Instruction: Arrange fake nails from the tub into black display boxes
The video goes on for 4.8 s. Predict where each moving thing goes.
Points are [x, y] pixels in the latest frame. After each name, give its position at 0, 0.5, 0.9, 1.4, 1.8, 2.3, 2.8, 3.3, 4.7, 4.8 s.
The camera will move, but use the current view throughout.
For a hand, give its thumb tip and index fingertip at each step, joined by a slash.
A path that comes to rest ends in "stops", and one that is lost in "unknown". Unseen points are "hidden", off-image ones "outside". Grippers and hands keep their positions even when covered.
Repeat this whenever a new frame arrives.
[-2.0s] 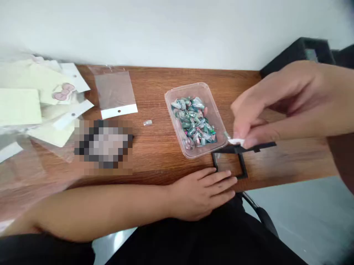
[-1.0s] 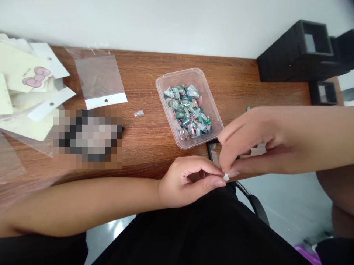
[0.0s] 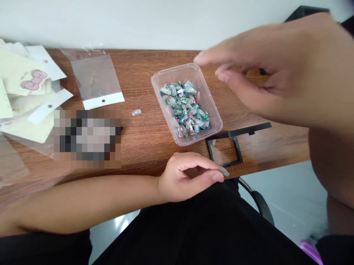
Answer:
gray-green fake nail: [225, 172] [221, 174] [220, 184] [233, 182] [288, 187] [248, 155] [227, 145] [224, 146] [279, 158] [272, 157]
left hand: [226, 178]/[226, 178] [223, 178]/[219, 180] [227, 192]/[220, 190] [229, 183]/[227, 187] [227, 179]/[230, 185] [222, 185]/[227, 183] [209, 185]/[221, 164] [209, 188]/[223, 165] stops
right hand: [230, 70]/[202, 64] [243, 184]/[238, 178] [220, 194]/[217, 182] [225, 187]/[229, 176] [269, 204]/[289, 171] [236, 159]/[256, 144] [223, 149]/[223, 143] [227, 150]/[225, 146] [277, 158]/[265, 162] [267, 158]/[260, 161]

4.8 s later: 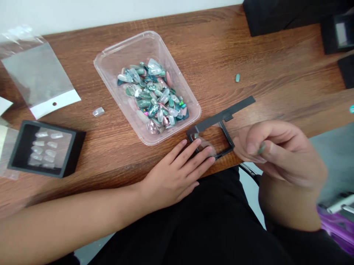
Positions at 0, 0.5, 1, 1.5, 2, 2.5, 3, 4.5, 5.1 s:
gray-green fake nail: [262, 149] [265, 154] [319, 164] [215, 135] [207, 134] [207, 136] [201, 138] [198, 138] hidden
right hand: [255, 150]/[247, 155] [265, 153]/[252, 157] [321, 166]/[287, 166] [220, 138]/[218, 143] [210, 136]/[216, 142] [211, 141]/[213, 140] [210, 140]/[208, 139] [205, 137]/[205, 138] [245, 117]/[239, 119]

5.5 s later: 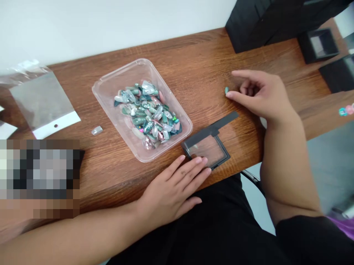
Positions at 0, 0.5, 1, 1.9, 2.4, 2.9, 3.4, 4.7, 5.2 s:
small teal fake nail: [226, 91] [228, 88] [241, 90] [207, 145] [206, 147] [204, 145] [205, 143] hidden hidden
right hand: [229, 95]/[232, 76] [225, 96]/[227, 89] [238, 92]/[240, 91] [209, 147]/[217, 153] [212, 151]/[210, 143] [205, 150]/[206, 144] [210, 147]/[216, 146] [206, 142]/[225, 155] unknown

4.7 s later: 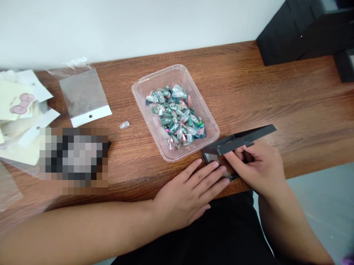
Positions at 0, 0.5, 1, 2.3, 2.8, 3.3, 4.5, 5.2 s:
glossy green patterned fake nail: hidden hidden hidden [169, 122] [174, 111] hidden [240, 146] [238, 149]

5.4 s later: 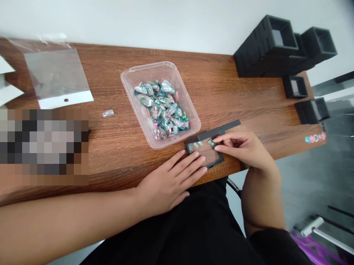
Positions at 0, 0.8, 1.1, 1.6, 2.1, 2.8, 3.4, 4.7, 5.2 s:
glossy green patterned fake nail: [211, 144] [203, 142] [205, 145] stops
long green fake nail: hidden hidden hidden hidden hidden hidden hidden [181, 80] [207, 59]
right hand: [216, 149]/[213, 143] [206, 144]/[207, 145] [216, 147]/[214, 142] [234, 145]/[233, 140] [167, 104]/[170, 99] [170, 105]/[175, 105] [170, 102]/[168, 98] [182, 87]/[180, 86] [198, 63]/[201, 66]

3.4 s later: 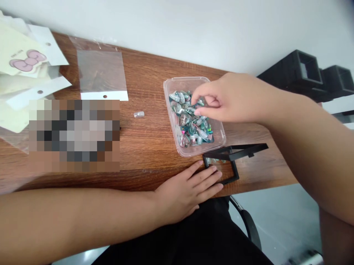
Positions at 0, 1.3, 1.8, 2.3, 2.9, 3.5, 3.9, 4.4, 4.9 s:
long green fake nail: hidden [235, 98] [271, 88] [319, 153] [231, 155] [230, 156] [233, 152] [234, 154] [235, 155]
right hand: [200, 112]/[197, 107] [234, 105]/[232, 103] [266, 90]/[257, 90] [334, 161]/[330, 159] [231, 159]/[236, 165] [231, 155]/[233, 156] [229, 154]/[229, 153] [229, 157]/[229, 153] [231, 157]/[234, 160]

